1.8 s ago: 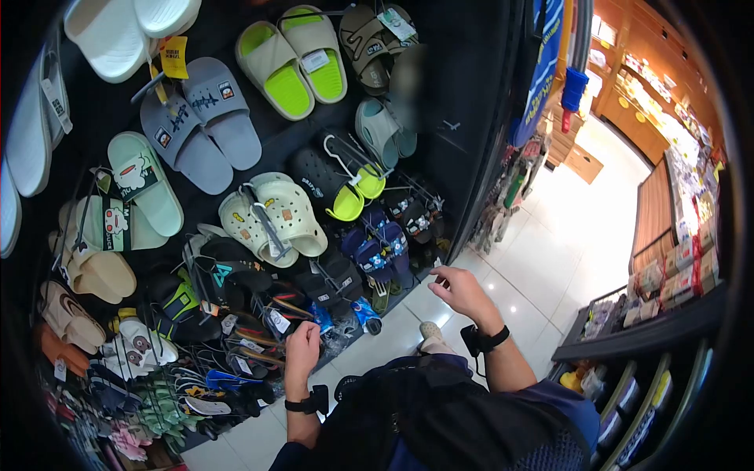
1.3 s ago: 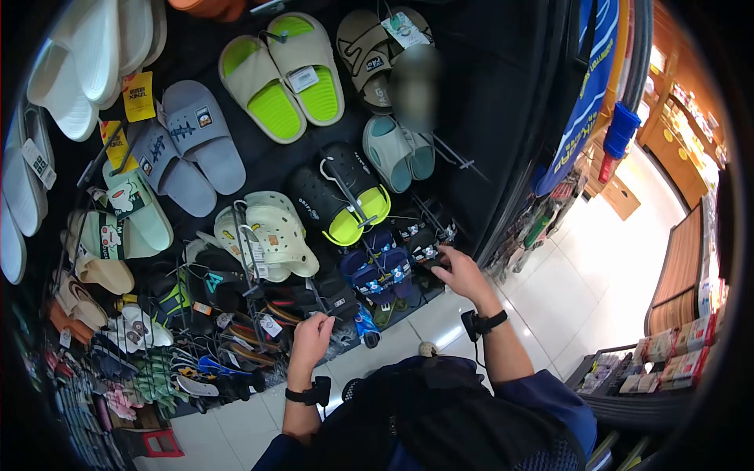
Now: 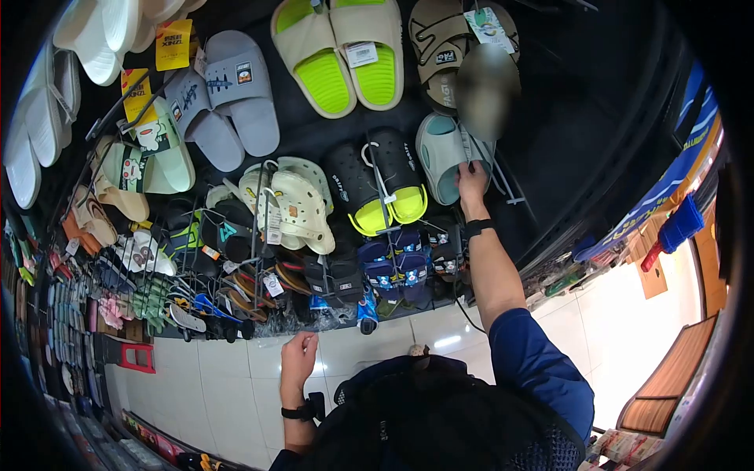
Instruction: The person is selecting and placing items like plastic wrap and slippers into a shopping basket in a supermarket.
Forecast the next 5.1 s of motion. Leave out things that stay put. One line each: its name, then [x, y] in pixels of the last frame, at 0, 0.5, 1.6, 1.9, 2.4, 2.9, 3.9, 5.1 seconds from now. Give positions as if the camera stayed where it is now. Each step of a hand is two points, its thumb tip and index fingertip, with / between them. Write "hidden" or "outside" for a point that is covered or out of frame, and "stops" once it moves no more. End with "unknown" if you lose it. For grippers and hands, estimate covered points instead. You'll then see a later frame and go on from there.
grey and teal slides: [455, 157] [474, 195] [426, 289] [378, 303] [307, 350] [300, 374] [301, 351] [225, 436]
black clogs with lime straps: [377, 183] [377, 183] [377, 183] [377, 183] [375, 182] [384, 178] [412, 266] [265, 355]
left hand: [316, 335]/[314, 334] [326, 324]/[323, 324] [399, 280]/[395, 275] [356, 304]/[355, 304] [286, 357]/[289, 362] [282, 377]/[287, 381] [283, 350]/[286, 354] [218, 439]/[223, 441]
right hand: [463, 158]/[461, 160] [490, 205]/[487, 203] [441, 300]/[437, 290] [414, 302]/[412, 292] [379, 210]/[396, 188] [385, 195]/[396, 184] [422, 289]/[432, 265] [273, 377]/[264, 358]

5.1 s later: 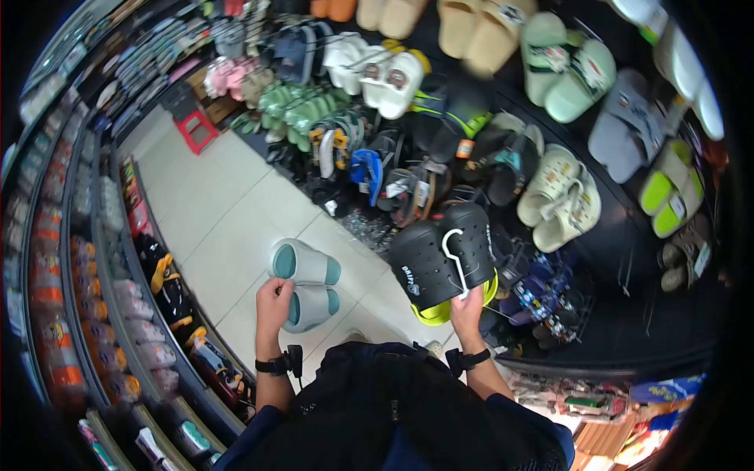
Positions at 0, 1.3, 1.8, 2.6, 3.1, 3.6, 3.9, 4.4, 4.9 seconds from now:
grey and teal slides: [305, 284] [162, 244] [142, 193] [130, 147] [134, 120] [130, 107] [125, 106] [123, 112] [127, 98]
black clogs with lime straps: [444, 259] [224, 124] [204, 104] [187, 81] [186, 68] [173, 63] [168, 61] [172, 63] [179, 76]
left hand: [290, 280]/[289, 284] [149, 251]/[153, 256] [133, 195]/[135, 200] [123, 148]/[124, 154] [127, 121]/[127, 126] [126, 107]/[126, 111] [121, 108]/[121, 110] [118, 114]/[118, 117] [120, 100]/[121, 100]
right hand: [455, 285]/[469, 265] [237, 132]/[242, 120] [213, 110]/[219, 100] [192, 82]/[197, 76] [188, 69]/[194, 65] [174, 63]/[179, 58] [168, 61]/[173, 56] [171, 64]/[175, 62] [176, 79]/[180, 75]

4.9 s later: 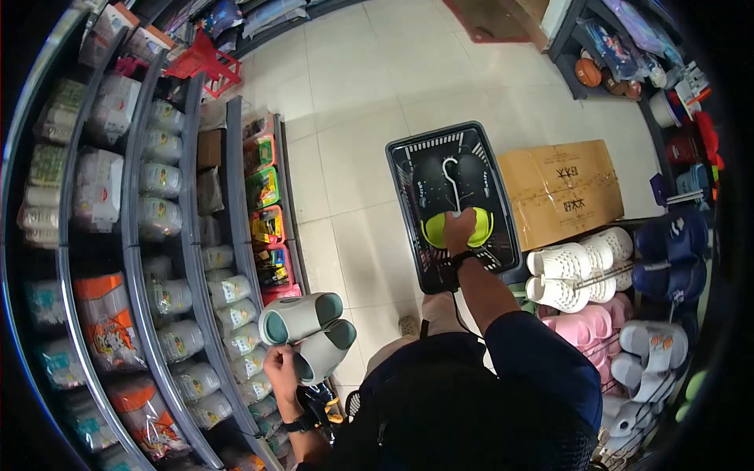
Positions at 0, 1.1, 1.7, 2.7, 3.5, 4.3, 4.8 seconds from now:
grey and teal slides: [309, 336] [329, 295] [334, 298] [342, 306] [338, 309] [372, 250] [446, 221]
black clogs with lime straps: [454, 198] [443, 178] [447, 171] [450, 185] [446, 172] stops
left hand: [287, 347]/[292, 352] [308, 311]/[310, 320] [316, 314]/[317, 322] [324, 323]/[325, 329] [321, 328]/[322, 334] [357, 273]/[353, 274] [441, 228]/[437, 228]
right hand: [447, 210]/[461, 209] [441, 207]/[450, 212] [455, 193]/[454, 205] [448, 193]/[452, 205] [443, 233]/[445, 239] [458, 191]/[461, 180] [487, 194]/[478, 193]

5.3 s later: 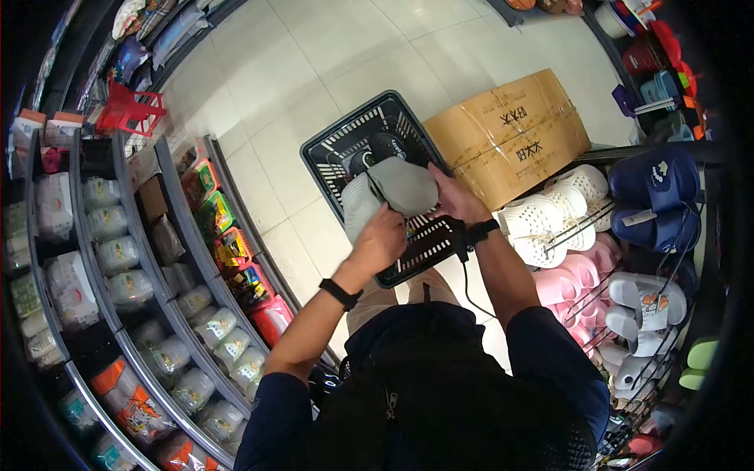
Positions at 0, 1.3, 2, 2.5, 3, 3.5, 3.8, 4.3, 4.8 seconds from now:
grey and teal slides: [389, 198] [395, 205] [394, 207] [391, 216] [391, 216] [391, 216] [391, 216] [391, 216] hidden
left hand: [405, 243]/[404, 234] [385, 257]/[380, 241] [381, 259]/[379, 242] [329, 249]/[327, 226] [320, 262]/[325, 238] [376, 300]/[394, 278] [411, 350]/[432, 332] [441, 426]/[458, 416] [443, 451]/[452, 445]
right hand: [431, 167]/[416, 180] [398, 213]/[388, 196] [408, 230]/[405, 209] [426, 266]/[438, 242] [403, 324]/[425, 308] [407, 377]/[429, 371] [416, 409]/[435, 406] [403, 452]/[412, 453] [391, 462]/[392, 462]

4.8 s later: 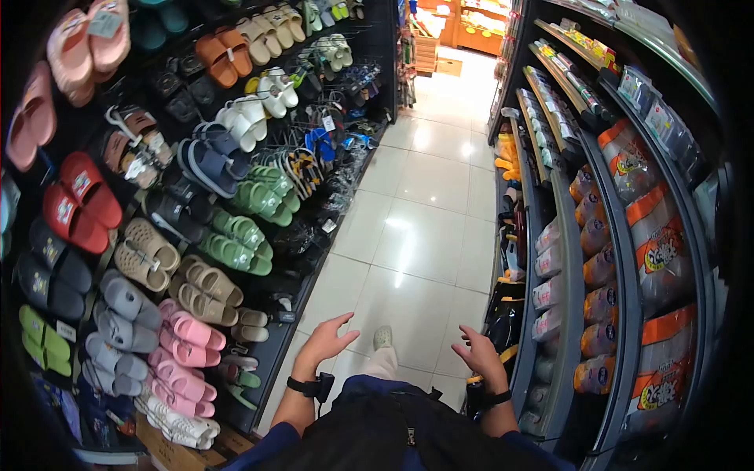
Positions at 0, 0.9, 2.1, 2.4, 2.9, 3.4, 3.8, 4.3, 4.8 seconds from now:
cream clogs with charms: hidden [324, 49] [324, 49] [324, 49] [324, 49] [324, 49] [324, 49] [322, 48] [347, 42]
left hand: [359, 333]/[354, 313] [393, 169]/[385, 162] [417, 85]/[414, 85] [404, 81]/[399, 81] [397, 66]/[390, 68] [378, 52]/[372, 54] [340, 35]/[334, 39] [319, 39]/[316, 40] [345, 33]/[345, 35]
right hand: [453, 348]/[463, 328] [478, 189]/[480, 179] [481, 109]/[482, 105] [462, 92]/[461, 88] [445, 66]/[441, 63] [433, 57]/[428, 54] [417, 50]/[414, 48] [406, 48]/[404, 46] [404, 43]/[400, 42]

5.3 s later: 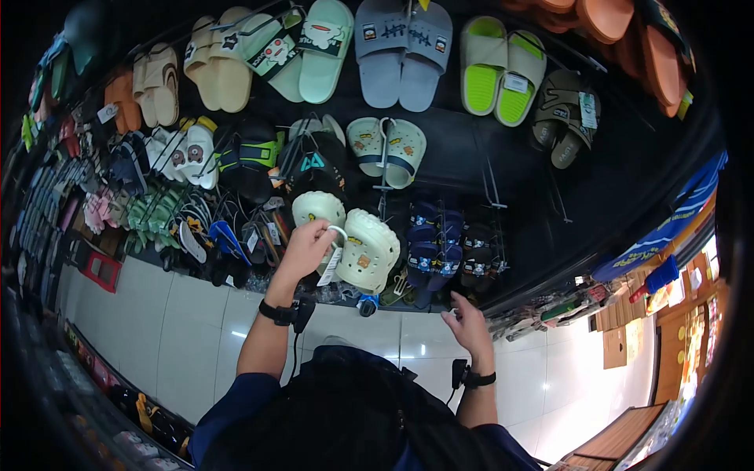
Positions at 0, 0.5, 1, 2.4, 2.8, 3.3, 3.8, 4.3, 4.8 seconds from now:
cream clogs with charms: [345, 241] [279, 266] [268, 332] [201, 377] [193, 408] [151, 395] [126, 363] [82, 328] [81, 327]
mint clogs with navy straps: [386, 150] [386, 150] [387, 152] [283, 308] [204, 307] [133, 270] [107, 253] [79, 241] [70, 238]
left hand: [331, 231]/[331, 236] [267, 265]/[268, 268] [260, 331]/[264, 332] [186, 385]/[189, 384] [174, 414]/[177, 413] [130, 392]/[134, 393] [105, 356]/[108, 358] [69, 323]/[71, 325] [65, 319]/[68, 322]
right hand: [443, 310]/[454, 287] [418, 200]/[424, 183] [401, 131]/[403, 109] [320, 260]/[325, 260] [223, 271]/[228, 269] [142, 248]/[147, 247] [118, 235]/[122, 235] [90, 226]/[93, 224] [78, 224]/[80, 224]

